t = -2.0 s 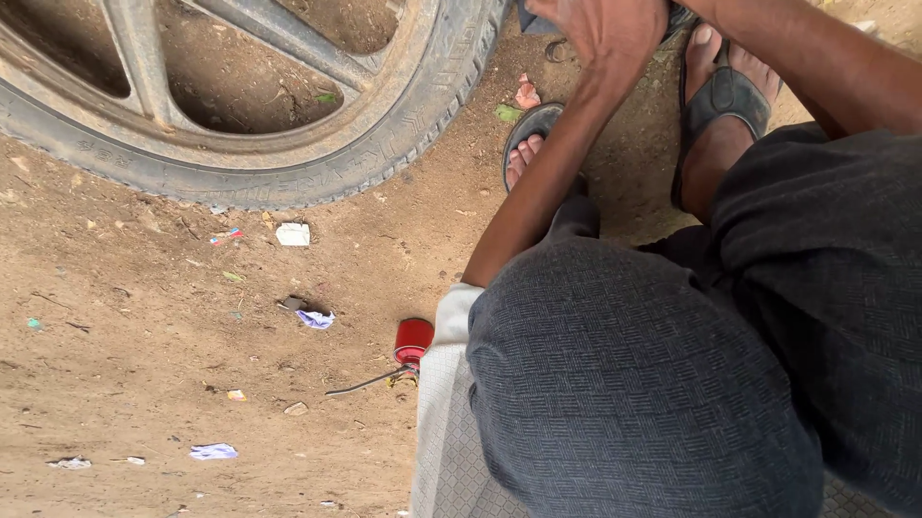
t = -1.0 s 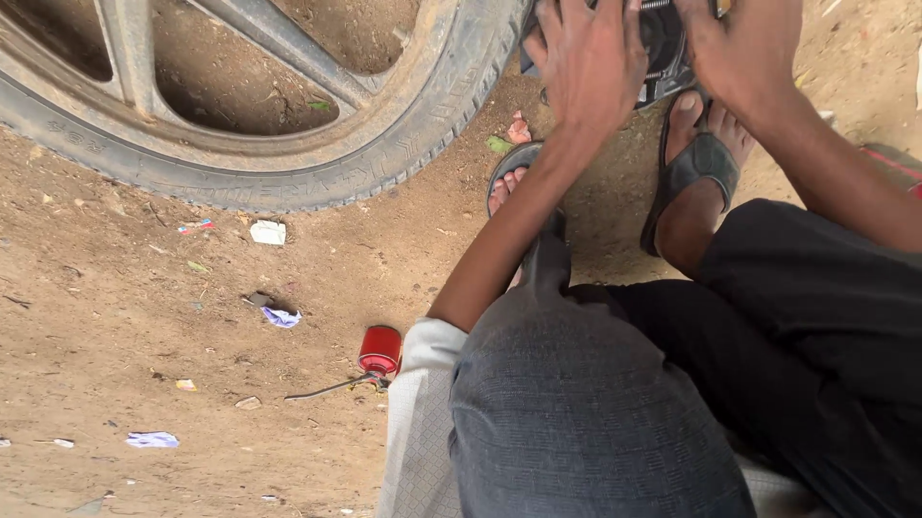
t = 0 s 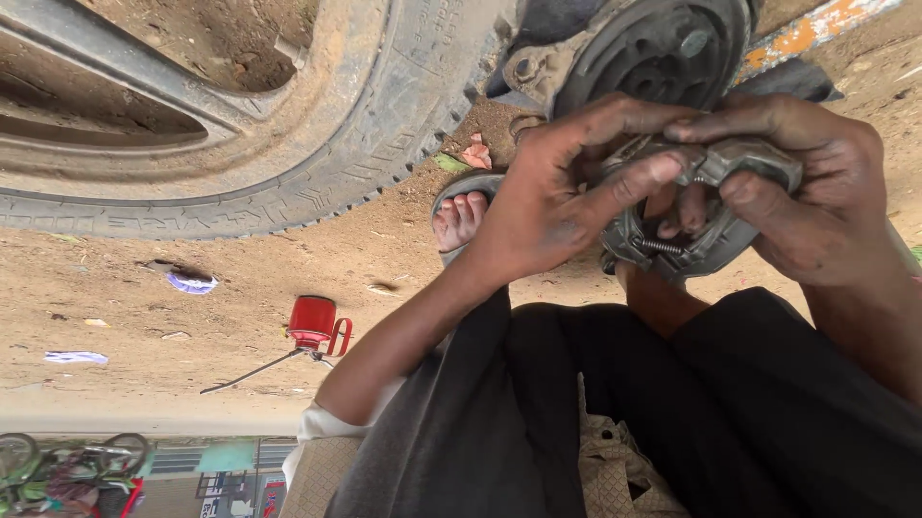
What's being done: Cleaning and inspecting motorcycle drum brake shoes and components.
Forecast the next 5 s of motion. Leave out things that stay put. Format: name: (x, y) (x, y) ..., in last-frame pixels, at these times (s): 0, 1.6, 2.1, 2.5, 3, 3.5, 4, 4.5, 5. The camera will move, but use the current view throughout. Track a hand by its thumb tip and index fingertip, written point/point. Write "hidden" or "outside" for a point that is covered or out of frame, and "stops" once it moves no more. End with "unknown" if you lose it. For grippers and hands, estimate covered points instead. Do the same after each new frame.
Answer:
pair of brake shoes with springs: (694, 204) (715, 313) (668, 185) (670, 191) (652, 164) (659, 180) (657, 183) (661, 158) (642, 161)
left hand: (676, 182)/(687, 133) (703, 298)/(695, 257) (658, 168)/(652, 121) (664, 173)/(664, 121) (642, 140)/(626, 90) (630, 138)/(623, 94) (629, 141)/(627, 94) (644, 121)/(611, 70) (625, 109)/(605, 60)

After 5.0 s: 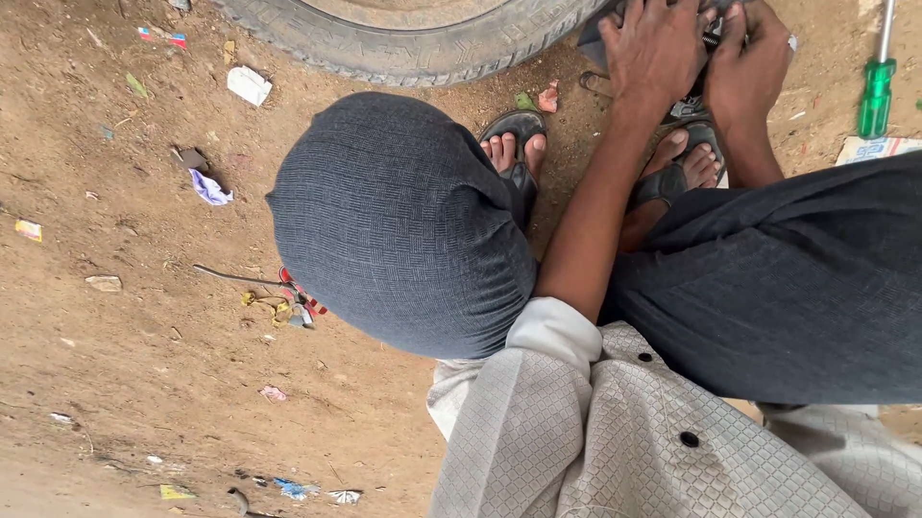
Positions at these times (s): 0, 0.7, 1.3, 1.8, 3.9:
pair of brake shoes with springs: (702, 65) (696, 89) (700, 31) (695, 53) (673, 86)
right hand: (742, 20)/(719, 31) (719, 35)/(723, 46) (701, 28)/(731, 28) (696, 45)/(714, 45) (708, 60)/(708, 80)

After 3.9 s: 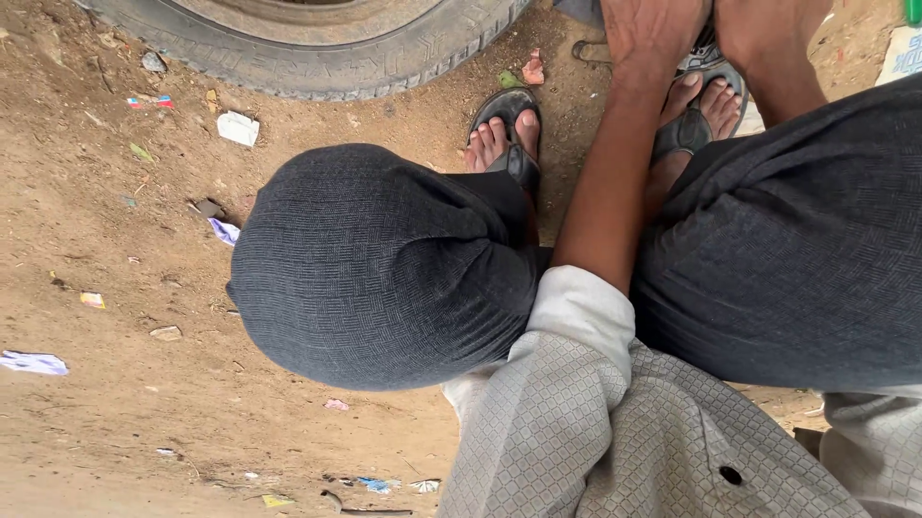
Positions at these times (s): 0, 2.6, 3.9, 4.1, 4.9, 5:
pair of brake shoes with springs: (706, 36) (639, 67) (712, 81) (706, 81) (696, 77) (696, 80)
round brake backing plate: hidden (650, 53) (695, 109) (697, 121) (682, 112) (681, 116)
left hand: outside (607, 14)/(590, 18) (655, 73)/(621, 68) (657, 150)/(612, 100) (669, 142)/(690, 15) (671, 144)/(690, 18)
right hand: outside/(747, 12) (697, 60)/(711, 52) (657, 152)/(699, 58) (661, 142)/(699, 47) (676, 100)/(700, 49) (681, 93)/(698, 43)

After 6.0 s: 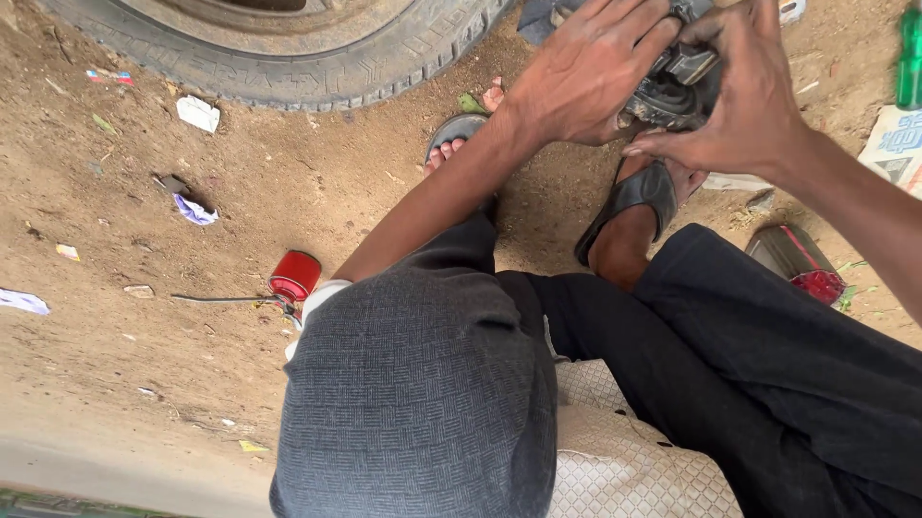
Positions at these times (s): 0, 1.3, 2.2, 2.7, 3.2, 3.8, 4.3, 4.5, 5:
pair of brake shoes with springs: (680, 60) (660, 14) (688, 47) (667, 52) (669, 47) (671, 49) (690, 17) (784, 8) hidden
round brake backing plate: (655, 95) outside stops
left hand: (631, 124)/(666, 22) (635, 24)/outside (653, 46)/outside (655, 62)/(661, 40) (657, 51)/(644, 18) (671, 51)/(657, 9) (674, 50)/outside (764, 44)/outside unknown
right hand: (639, 148)/(684, 54) (707, 15)/(723, 5) (725, 69)/(713, 39) (708, 69)/(697, 12) (702, 58)/(693, 2) (704, 30)/outside (702, 38)/(712, 13) (797, 34)/outside unknown

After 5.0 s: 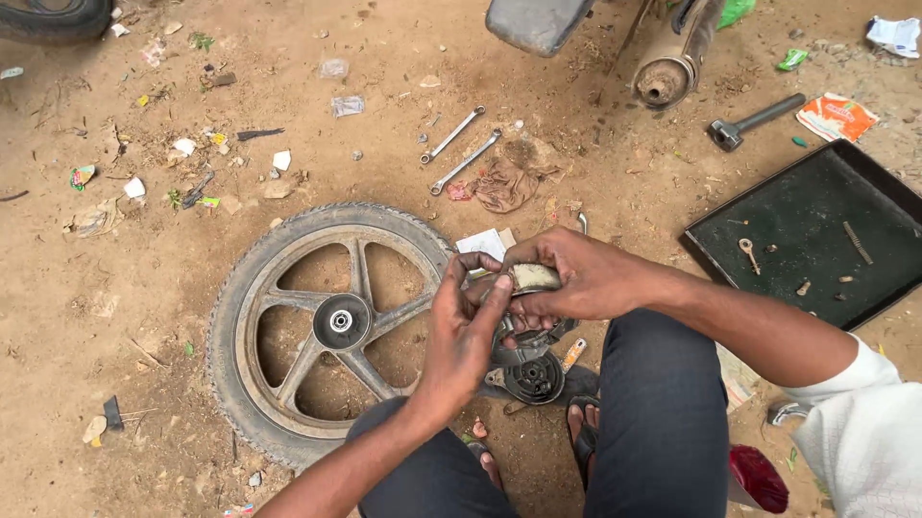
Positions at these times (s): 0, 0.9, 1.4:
pair of brake shoes with springs: (521, 295) (521, 368) (506, 384)
left hand: (510, 287)/(499, 263) (482, 364)/(485, 338) (485, 369)/(473, 340)
right hand: (517, 305)/(504, 295) (519, 427)/(516, 395) (521, 406)/(520, 380)

